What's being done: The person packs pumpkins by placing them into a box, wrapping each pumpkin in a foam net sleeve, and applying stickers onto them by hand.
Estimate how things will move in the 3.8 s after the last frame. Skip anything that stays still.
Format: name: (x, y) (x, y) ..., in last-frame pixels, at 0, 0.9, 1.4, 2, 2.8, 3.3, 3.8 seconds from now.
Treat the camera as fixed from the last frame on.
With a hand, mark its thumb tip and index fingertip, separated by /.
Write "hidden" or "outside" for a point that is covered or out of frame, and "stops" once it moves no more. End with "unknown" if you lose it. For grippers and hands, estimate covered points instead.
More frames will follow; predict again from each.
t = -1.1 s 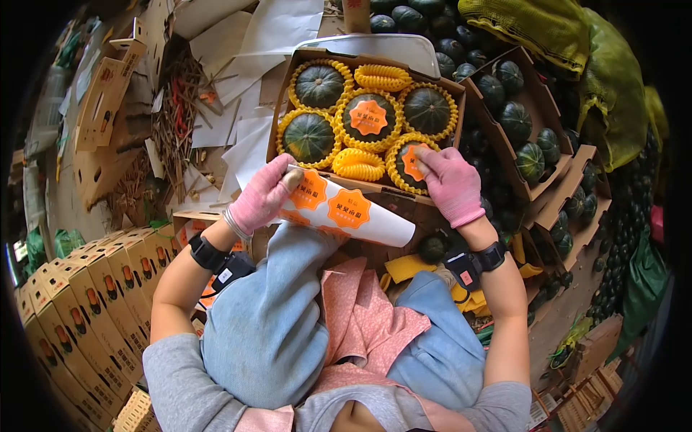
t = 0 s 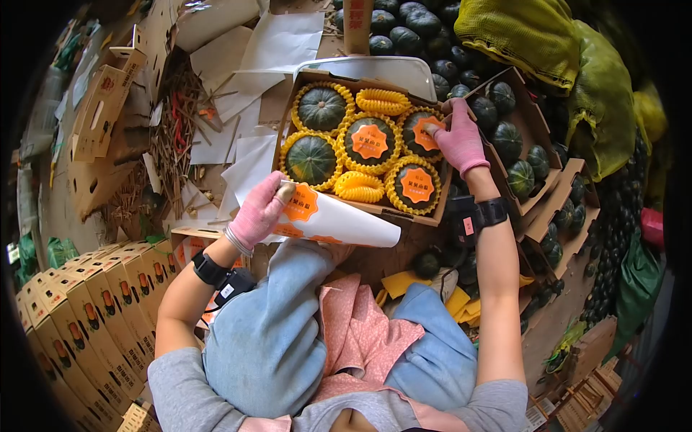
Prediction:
white sticker backing sheet: (333, 218) (295, 209) (332, 232) (338, 185) (198, 282) (218, 281) (218, 281)
orange star-shaped sticker: (299, 201) (302, 171) (304, 155) stops
left hand: (292, 188)/(289, 195) (276, 178)/(289, 188) (305, 207)/(305, 199) (276, 158)/(283, 169) (157, 254)/(159, 255) (250, 183)/(247, 146) (163, 129)/(131, 107)
right hand: (429, 124)/(446, 107) (302, 220)/(295, 214) (324, 151)/(317, 125) (301, 216)/(301, 196) (340, 89)/(338, 77) (324, 101)/(321, 98) (336, 145)/(337, 127)

